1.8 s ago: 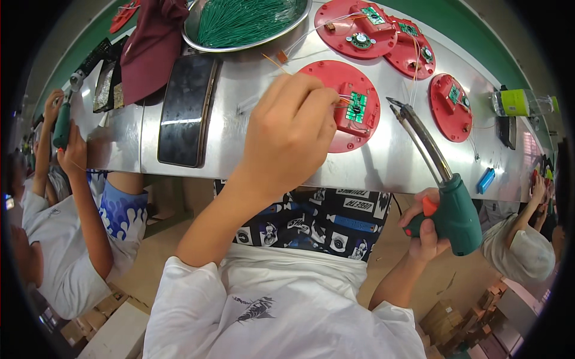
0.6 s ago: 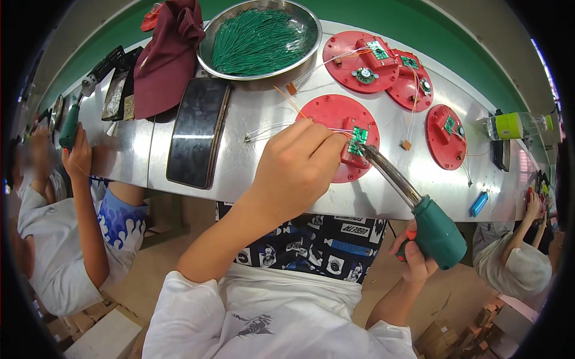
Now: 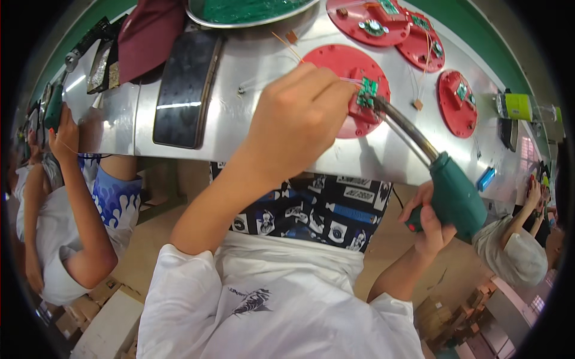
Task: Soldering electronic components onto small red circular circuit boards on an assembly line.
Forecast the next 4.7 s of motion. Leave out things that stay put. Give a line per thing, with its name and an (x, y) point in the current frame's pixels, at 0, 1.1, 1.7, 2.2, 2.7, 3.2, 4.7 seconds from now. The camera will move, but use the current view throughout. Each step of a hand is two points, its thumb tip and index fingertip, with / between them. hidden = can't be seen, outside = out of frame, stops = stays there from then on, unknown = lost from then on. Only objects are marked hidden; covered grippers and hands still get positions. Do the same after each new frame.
green soldering gun: (454, 193) (499, 153) (500, 170) (501, 164) (497, 162) (501, 174) (503, 172)
red disc with circuit board: (345, 91) (343, 97) outside outside stops
red disc with circuit board: outside outside outside outside outside (469, 126) (345, 102)
left hand: (340, 99)/(348, 91) (338, 100)/(346, 80) outside outside outside (372, 40)/(422, 55) outside
right hand: (428, 209)/(431, 181) (485, 161)/(475, 138) (489, 167)/(482, 148) (489, 162)/(481, 145) (487, 159)/(480, 147) (491, 166)/(484, 153) (485, 172)/(482, 149)

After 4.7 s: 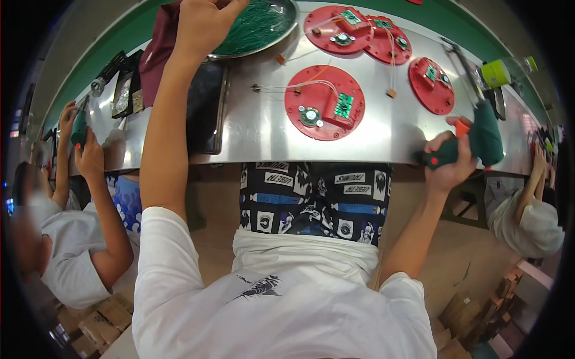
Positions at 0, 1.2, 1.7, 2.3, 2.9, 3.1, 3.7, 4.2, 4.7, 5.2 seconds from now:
green soldering gun: (484, 133) (432, 172) (440, 176) (441, 183) (431, 177) (435, 174) (466, 166) (485, 134) (487, 130) (484, 135)
red disc with circuit board: (324, 102) (324, 102) (324, 102) (324, 102) (324, 102) (324, 102) (324, 102) (338, 104) (354, 35) outside
red disc with circuit board: (338, 30) (338, 30) (338, 30) (338, 30) (338, 30) (338, 30) (338, 30) (338, 30) (338, 30) (349, 45)
left hand: outside (329, 99)/(330, 90) (326, 105)/(330, 97) (320, 99)/(329, 89) (323, 103)/(331, 96) (322, 103)/(331, 97) (322, 105)/(331, 99) (334, 132)/(361, 99) (356, 6)/outside (357, 44)/(349, 25)
right hand: (466, 137)/(461, 118) (406, 193)/(413, 161) (414, 194)/(424, 160) (412, 199)/(425, 161) (405, 195)/(411, 166) (408, 194)/(411, 167) (443, 178)/(438, 158) (470, 135)/(456, 119) (472, 124)/(461, 114) (472, 132)/(460, 116)

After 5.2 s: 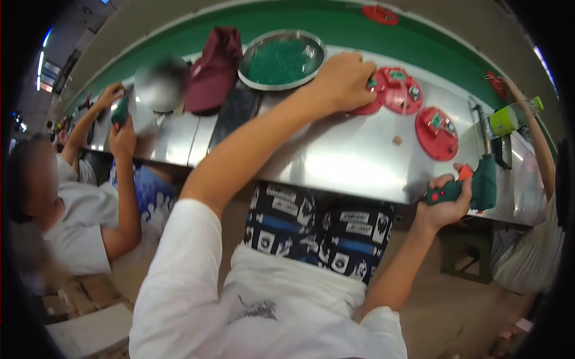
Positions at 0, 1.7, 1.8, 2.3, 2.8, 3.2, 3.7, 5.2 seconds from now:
green soldering gun: (483, 182) (487, 186) (485, 164) (480, 119) (480, 119) (486, 175) (482, 172) (430, 172)
red disc with circuit board: (364, 93) (337, 123) stops
left hand: (372, 93)/(368, 75) (293, 34)/(296, 32) (295, 40)/(297, 38) (317, 47)/(303, 56) (315, 46)/(305, 59) (321, 49)/(322, 56) (303, 58)/(311, 54) (339, 124)/(339, 121)
right hand: (472, 179)/(461, 164) (477, 186)/(472, 172) (472, 174)/(463, 163) (473, 172)/(462, 165) (481, 182)/(473, 174) (478, 179)/(469, 167) (470, 178)/(463, 163) (407, 195)/(415, 165)

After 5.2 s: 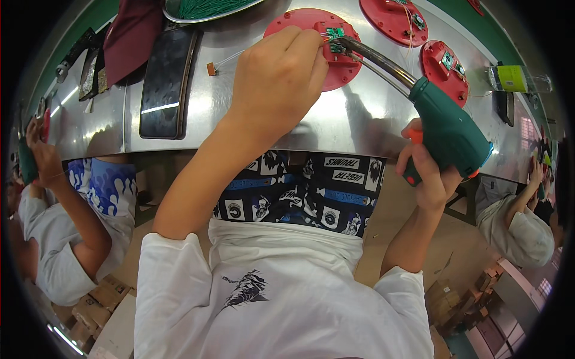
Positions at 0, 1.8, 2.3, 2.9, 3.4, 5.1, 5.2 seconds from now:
green soldering gun: (447, 124) hidden (488, 137) (476, 131) (448, 141) (499, 139) (495, 127)
left hand: (317, 51)/(317, 46) (334, 67)/(319, 42) (281, 53)/(302, 17) (291, 24)/(288, 18) (319, 53)/(324, 38) (316, 55)/(321, 46) (315, 57)/(320, 49)
right hand: (416, 150)/(425, 110) (468, 120)/(447, 112) (471, 142)/(457, 126) (452, 143)/(448, 111) (416, 161)/(417, 126) (477, 150)/(465, 120) (477, 139)/(465, 115)

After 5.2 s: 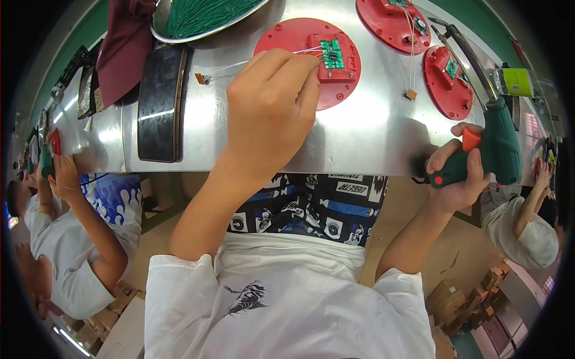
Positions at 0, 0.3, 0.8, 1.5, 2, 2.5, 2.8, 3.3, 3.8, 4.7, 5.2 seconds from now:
green soldering gun: (500, 142) (498, 141) (505, 157) (502, 157) (504, 151) hidden hidden hidden (505, 125) (504, 150) (452, 170)
red disc with circuit board: (310, 64) (310, 64) outside outside stops
red disc with circuit board: (394, 22) (394, 22) (394, 22) (330, 70) (311, 70) stops
left hand: (310, 73)/(314, 64) (308, 74)/(312, 62) outside (319, 46)/(358, 44) outside outside outside outside outside unknown
right hand: (480, 155)/(469, 127) (478, 149)/(468, 125) (489, 153)/(483, 131) (487, 152)/(480, 132) (488, 153)/(480, 132) (490, 132)/(481, 124) (497, 152)/(489, 151) (497, 130)/(486, 124) (495, 133)/(485, 127) (490, 151)/(480, 130) (419, 185)/(432, 138)

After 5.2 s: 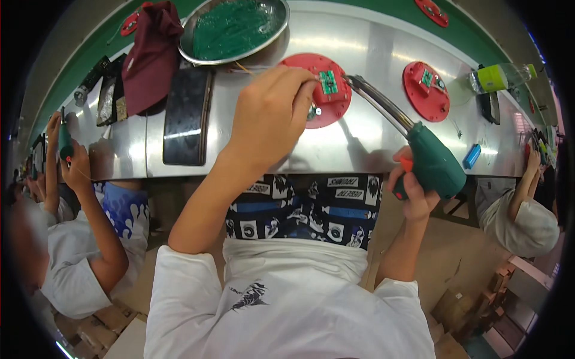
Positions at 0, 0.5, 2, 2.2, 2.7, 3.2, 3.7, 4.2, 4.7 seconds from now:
green soldering gun: (433, 160) (418, 153) (426, 153) (429, 151) (466, 154) (487, 153) (490, 158) stops
red disc with circuit board: (314, 90) (314, 90) (314, 90) (314, 90) (314, 90) (357, 25) outside stops
red disc with circuit board: (426, 91) (426, 91) (426, 91) (426, 91) (426, 91) (426, 91) (420, 102) (390, 70) (390, 70)
red disc with circuit board: (134, 20) (134, 20) (134, 20) (134, 20) (134, 20) (134, 20) (134, 20) (134, 20) outside
left hand: (311, 88)/(310, 83) (315, 90)/(313, 87) (312, 97)/(312, 95) (312, 97)/(310, 97) (311, 97)/(312, 93) (361, 40)/(371, 16) (412, 110)/(416, 102) (362, 25)/(392, 22) outside
right hand: (407, 176)/(414, 137) (392, 169)/(395, 149) (401, 174)/(408, 138) (404, 170)/(408, 136) (445, 163)/(437, 141) (477, 151)/(467, 136) (480, 154)/(468, 137) (481, 154)/(470, 139) (483, 154)/(472, 140)

